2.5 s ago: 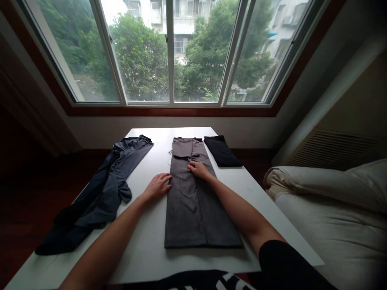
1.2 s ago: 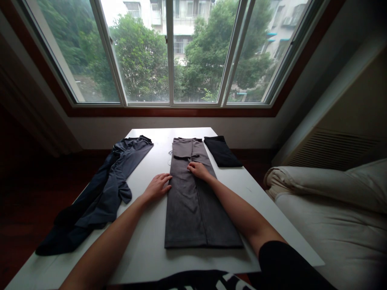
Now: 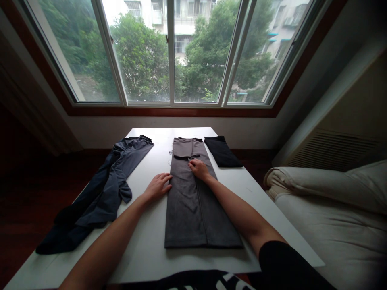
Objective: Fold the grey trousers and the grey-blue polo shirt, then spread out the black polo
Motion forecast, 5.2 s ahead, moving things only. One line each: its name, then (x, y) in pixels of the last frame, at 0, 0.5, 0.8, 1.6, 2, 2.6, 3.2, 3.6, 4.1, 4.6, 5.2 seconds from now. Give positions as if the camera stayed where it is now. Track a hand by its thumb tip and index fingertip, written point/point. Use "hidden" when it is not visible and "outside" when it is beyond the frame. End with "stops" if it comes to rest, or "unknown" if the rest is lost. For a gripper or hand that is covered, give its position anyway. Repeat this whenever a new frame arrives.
grey trousers: (193, 187) (193, 187) (193, 187) (193, 187) (193, 187) (193, 187) (193, 187) (193, 187) (193, 187) (195, 186) (198, 202)
left hand: (171, 186)/(174, 177) (178, 192)/(182, 182) (191, 216)/(199, 199) (196, 232)/(206, 208) (197, 236)/(207, 212) (204, 245)/(215, 226) (203, 245)/(215, 225) (184, 207)/(192, 205) (166, 243)/(182, 216) (176, 242)/(190, 224) (168, 260)/(190, 254)
right hand: (190, 164)/(188, 164) (187, 171)/(186, 163) (191, 166)/(193, 159) (194, 165)/(196, 159) (189, 165)/(191, 155) (176, 182)/(174, 171) (188, 169)/(189, 162) (194, 177)/(192, 174) (233, 224)/(221, 205) (223, 240)/(209, 222) (258, 261)/(230, 252)

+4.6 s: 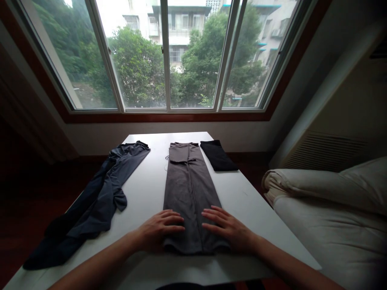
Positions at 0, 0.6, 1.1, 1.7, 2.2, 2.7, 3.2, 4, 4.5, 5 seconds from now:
grey trousers: (190, 191) (189, 207) (192, 205) (186, 194) stops
left hand: (171, 250)/(185, 231) (158, 268)/(181, 260) (153, 168)/(162, 169) (170, 175)/(169, 168) (177, 175)/(176, 168) (172, 172)/(169, 165) (169, 174)/(166, 167) (220, 247)/(226, 225) (222, 229)/(221, 221) (225, 227)/(223, 224)
right hand: (219, 246)/(204, 228) (246, 264)/(221, 257) (225, 182)/(213, 183) (196, 167)/(196, 163) (180, 176)/(182, 168) (193, 170)/(198, 163) (181, 179)/(179, 171) (195, 170)/(195, 164) stops

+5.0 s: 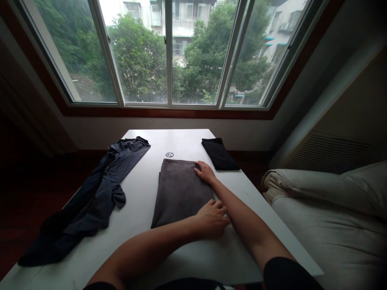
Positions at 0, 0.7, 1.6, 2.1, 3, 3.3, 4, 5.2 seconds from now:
left hand: (225, 227)/(223, 224) (191, 200)/(193, 197) (153, 224)/(164, 218) (149, 216)/(159, 214) (162, 216)/(170, 199) (159, 215)/(168, 199) stops
right hand: (195, 168)/(195, 162) (195, 168)/(195, 162) (195, 168)/(194, 162) (195, 168)/(194, 162) (185, 172)/(184, 164) (188, 170)/(187, 162) (179, 178)/(176, 169) (183, 172)/(180, 166)

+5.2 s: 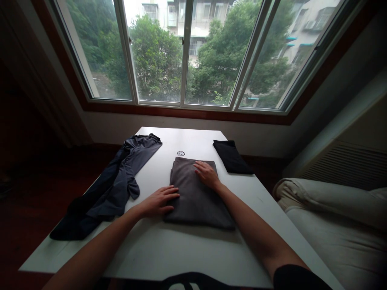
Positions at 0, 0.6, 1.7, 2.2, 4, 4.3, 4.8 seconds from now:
grey trousers: (197, 193) (197, 193) (197, 193) (197, 193) (256, 112) (238, 151) (235, 152)
left hand: (173, 209)/(181, 196) (174, 206)/(181, 196) (183, 167)/(179, 160) (175, 205)/(177, 200) (228, 104)/(228, 105) (222, 163)/(223, 165) (201, 170)/(202, 168)
right hand: (196, 172)/(193, 166) (194, 175)/(191, 169) (201, 171)/(199, 167) (207, 198)/(203, 193) (283, 102)/(283, 102) (261, 159)/(257, 160) (230, 160)/(229, 153)

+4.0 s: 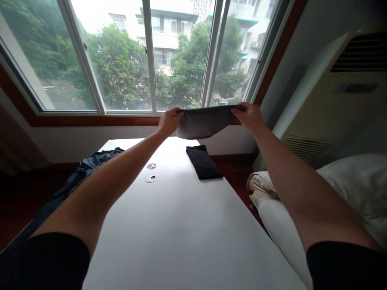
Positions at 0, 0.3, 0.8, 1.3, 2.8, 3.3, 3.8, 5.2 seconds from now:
grey trousers: (207, 121) (200, 159) (196, 162) stops
grey-blue polo shirt: (85, 169) (85, 169) (85, 169) (82, 186) (136, 207) (137, 199) (133, 199) (125, 214)
left hand: (181, 113)/(182, 114) (189, 172)/(190, 174) (169, 183)/(171, 181) (92, 185)/(88, 181) (113, 183)/(112, 184) (86, 186)/(82, 185) (100, 184)/(99, 177) (121, 187)/(119, 187)
right hand: (230, 109)/(231, 109) (225, 163)/(222, 164) (199, 167)/(198, 160) (180, 168)/(179, 168) (176, 169)/(175, 170) unknown

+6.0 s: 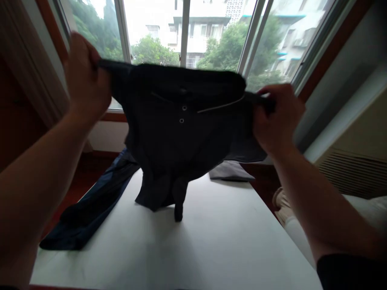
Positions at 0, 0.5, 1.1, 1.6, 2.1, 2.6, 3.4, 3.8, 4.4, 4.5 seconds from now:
grey-blue polo shirt: (181, 141) (172, 185) (168, 206) (170, 212) (175, 208) (173, 199) (170, 185) (170, 185) (166, 187) (167, 187)

